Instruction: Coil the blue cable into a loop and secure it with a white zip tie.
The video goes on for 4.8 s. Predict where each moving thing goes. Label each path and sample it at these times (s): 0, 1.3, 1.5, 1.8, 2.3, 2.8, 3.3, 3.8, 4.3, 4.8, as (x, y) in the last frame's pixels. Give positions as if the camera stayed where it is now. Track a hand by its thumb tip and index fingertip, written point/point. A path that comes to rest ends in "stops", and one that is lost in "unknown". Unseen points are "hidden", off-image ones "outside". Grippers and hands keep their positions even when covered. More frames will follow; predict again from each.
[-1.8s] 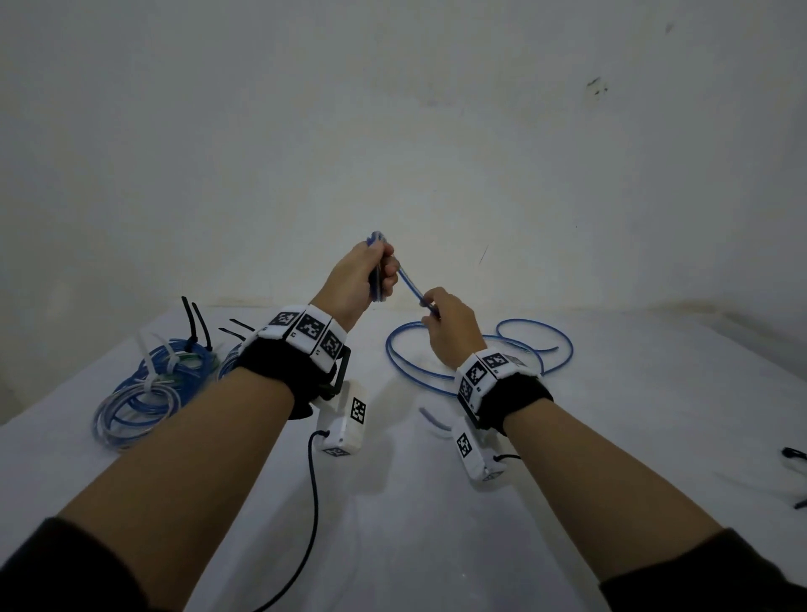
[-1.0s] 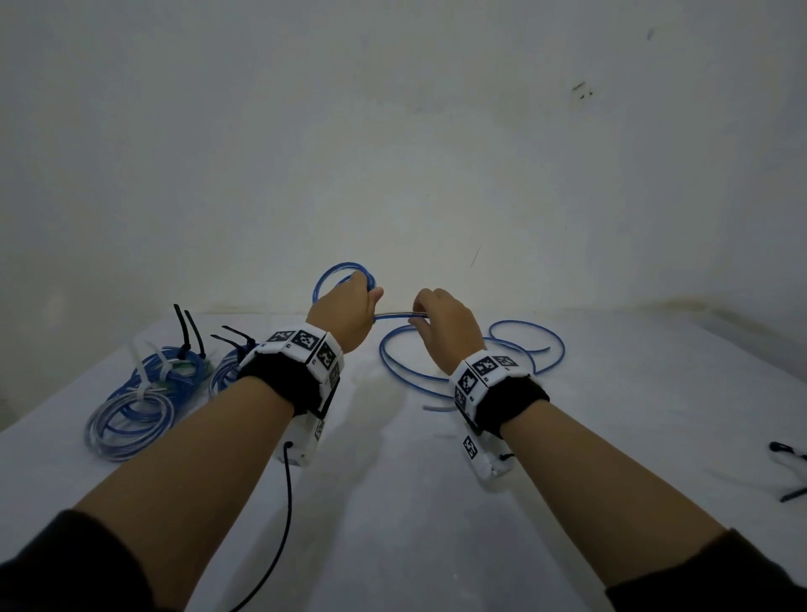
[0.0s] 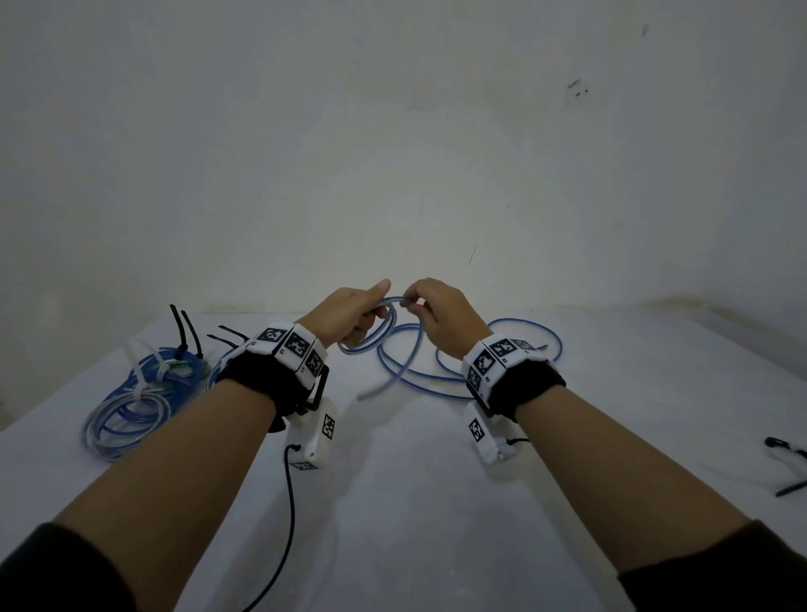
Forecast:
blue cable: (375, 328) (372, 290) (376, 294) (395, 329) (454, 345) (596, 356) (702, 381) (670, 377) (573, 352) (467, 331)
white zip tie: hidden hidden hidden hidden hidden hidden hidden hidden (672, 336) (500, 283)
left hand: (386, 281)/(382, 316) (380, 265)/(387, 271) (379, 270)/(388, 283) (389, 269)/(402, 312) (442, 285)/(446, 308) (584, 320)/(594, 340) (690, 334)/(692, 361) (659, 329)/(661, 357) (561, 316)/(562, 342) (454, 291)/(453, 313)
right hand: (410, 305)/(405, 303) (385, 325)/(386, 330) (407, 310)/(405, 304) (409, 298)/(399, 283) (453, 305)/(456, 305) (603, 318)/(613, 318) (730, 342)/(727, 347) (751, 487)/(742, 475) (688, 314)/(690, 317) (494, 294)/(495, 296)

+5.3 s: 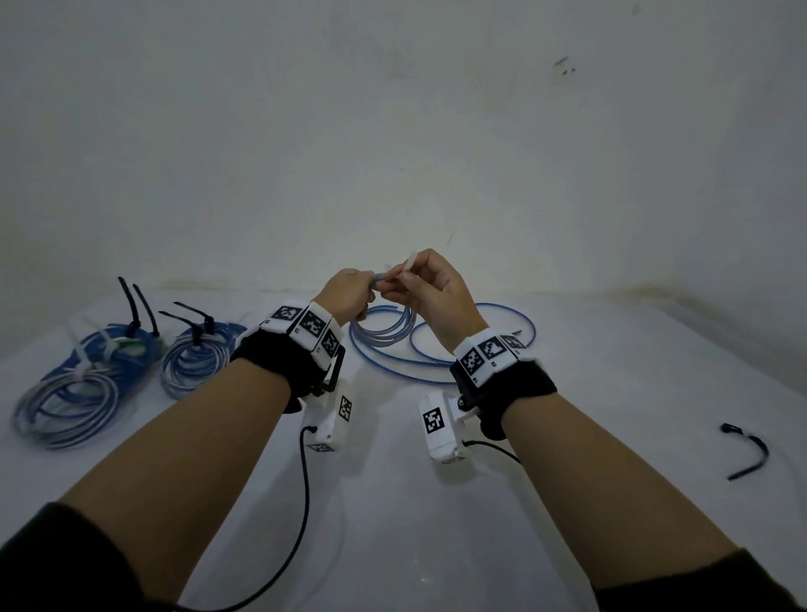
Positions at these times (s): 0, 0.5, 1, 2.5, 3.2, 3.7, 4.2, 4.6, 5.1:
blue cable: (382, 313) (374, 298) (374, 285) (399, 299) (402, 327) (409, 329) (417, 346) (409, 333) (290, 293)
white zip tie: (407, 266) (388, 260) (385, 260) (410, 275) (424, 298) (427, 301) (436, 313) (423, 297) (341, 299)
left hand: (370, 275)/(374, 291) (367, 260)/(370, 270) (371, 251)/(370, 257) (398, 271)/(400, 271) (411, 288)/(418, 293) (420, 290)/(422, 298) (432, 312)/(429, 316) (414, 290)/(414, 298) (284, 245)/(309, 258)
right hand: (404, 275)/(404, 275) (401, 255)/(397, 262) (399, 260)/(398, 265) (417, 268)/(412, 268) (437, 281)/(441, 279) (434, 286)/(436, 288) (434, 299)/(439, 301) (422, 280)/(426, 286) (298, 253)/(303, 273)

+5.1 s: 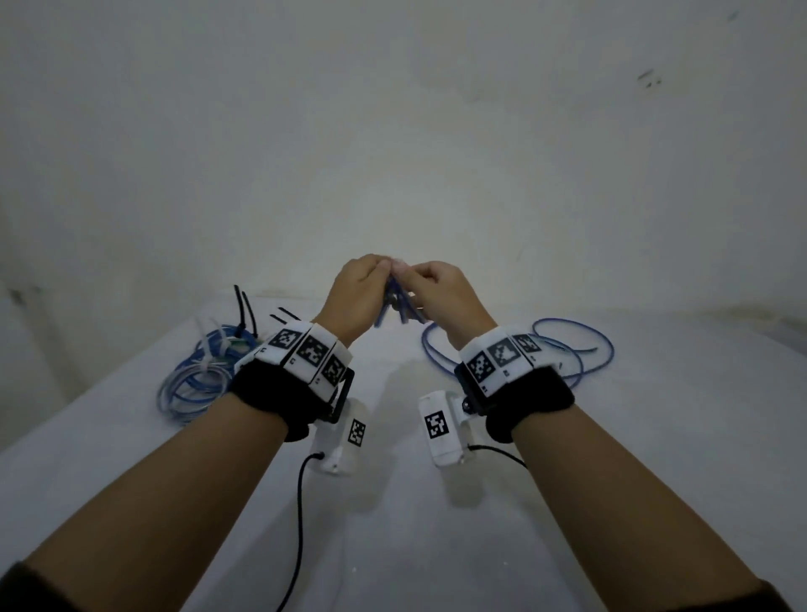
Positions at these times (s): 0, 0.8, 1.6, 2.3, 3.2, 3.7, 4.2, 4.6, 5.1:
blue cable: (398, 300) (269, 349) (280, 379) stops
white zip tie: (427, 309) (288, 309) (295, 335) (301, 357) stops
blue cable: (530, 353) (530, 353) (530, 353) (530, 353) (502, 248) (498, 227) (506, 242) (485, 228) (445, 275)
left hand: (384, 259)/(406, 270) (265, 316)/(276, 312) (313, 269)/(314, 275) (461, 331)/(458, 335) (449, 308)/(451, 315) (455, 268)/(457, 293) (449, 262)/(454, 284) (450, 248)/(466, 252) (453, 267)/(459, 279)
right hand: (397, 265)/(400, 284) (297, 322)/(295, 337) (337, 340)/(343, 347) (503, 397)/(505, 388) (552, 245)/(553, 249) (527, 276)/(541, 234) (567, 262)/(555, 262) (535, 285)/(518, 287) (469, 322)/(462, 318)

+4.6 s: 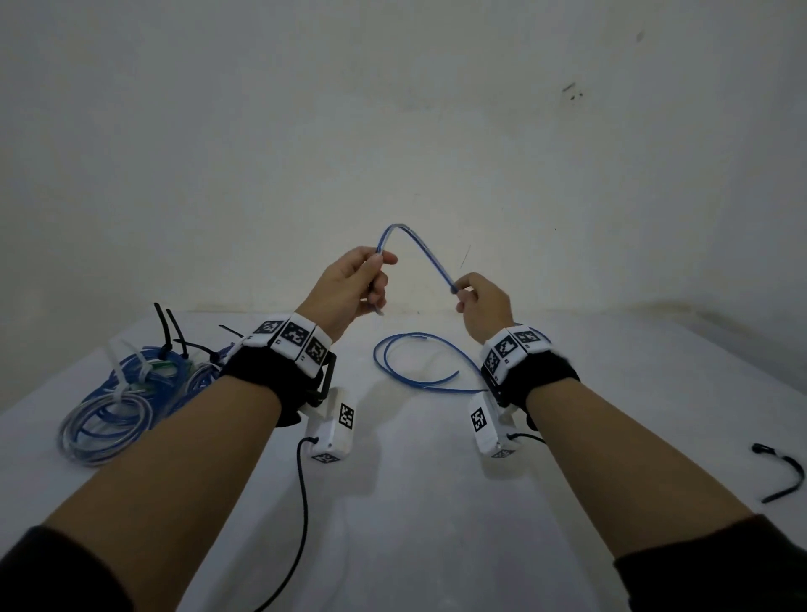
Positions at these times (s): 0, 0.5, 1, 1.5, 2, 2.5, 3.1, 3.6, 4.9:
blue cable: (414, 237) (374, 287) (411, 303) (395, 311) (383, 290) (361, 261) (345, 262) (374, 303) (353, 250)
left hand: (379, 259)/(395, 262) (385, 277)/(393, 289) (399, 299)/(399, 327) (392, 285)/(399, 319) (367, 262)/(378, 281) (339, 245)/(351, 254) (370, 264)/(378, 277) (370, 294)/(376, 318) (340, 239)/(352, 247)
right hand: (471, 292)/(455, 294) (404, 333)/(398, 328) (409, 300)/(409, 305) (417, 299)/(415, 316) (433, 300)/(425, 300) (450, 303)/(441, 304) (397, 315)/(388, 316) (395, 307)/(394, 308) (444, 326)/(445, 326)

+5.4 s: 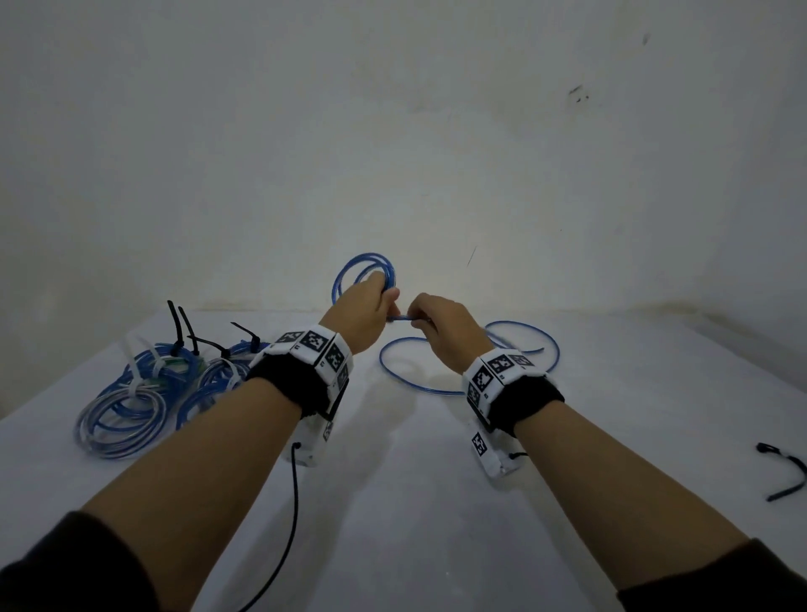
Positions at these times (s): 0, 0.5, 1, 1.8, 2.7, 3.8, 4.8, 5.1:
blue cable: (364, 279) (395, 312) (390, 324) (369, 284) (421, 316) (563, 351) (706, 423) (695, 413)
left hand: (392, 285)/(390, 301) (394, 298)/(395, 333) (393, 289)/(391, 315) (351, 255)/(369, 260) (422, 291)/(426, 312) (551, 306)/(562, 315) (696, 372)/(701, 401) (684, 363)/(692, 392)
right hand: (419, 320)/(414, 321) (403, 310)/(399, 306) (432, 290)/(427, 305) (402, 323)/(394, 318) (435, 291)/(423, 285) (573, 313)/(579, 317) outside outside

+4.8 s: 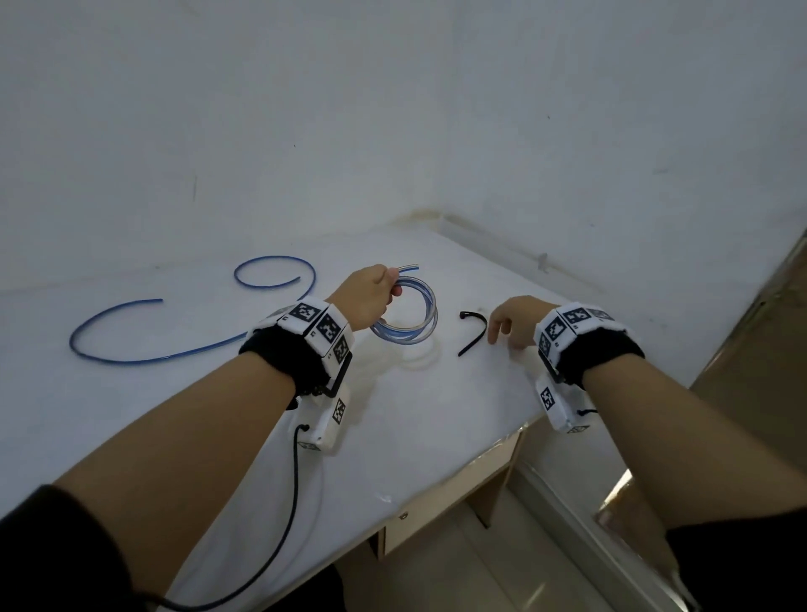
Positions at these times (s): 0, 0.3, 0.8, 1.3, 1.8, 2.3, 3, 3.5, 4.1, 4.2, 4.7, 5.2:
blue cable: (405, 309) (396, 303) (274, 286) (131, 280) (106, 283) (113, 274) (104, 294) (97, 297) (96, 300) (96, 302) (89, 304) (108, 302)
white zip tie: hidden (484, 338) (349, 197) (154, 225) (122, 235) (125, 228) (109, 238) (105, 242) (115, 254) (116, 256) (115, 266) (116, 248)
left hand: (394, 266)/(397, 292) (383, 260)/(389, 286) (258, 237)/(265, 263) (100, 231)/(99, 240) (72, 230)/(75, 240) (98, 229)/(104, 220) (87, 234)/(89, 246) (83, 241)/(85, 243) (95, 250)/(98, 251) (95, 252)/(98, 253) (92, 250)/(102, 253) (87, 239)/(107, 246)
right hand: (517, 337)/(494, 339) (497, 330)/(494, 330) (352, 210)/(350, 210) (162, 228)/(158, 232) (126, 240)/(116, 238) (131, 230)/(134, 229) (129, 244)/(128, 248) (127, 250)/(125, 255) (118, 243)/(119, 255) (115, 243)/(116, 250) (112, 237)/(120, 241) (114, 215)/(120, 234)

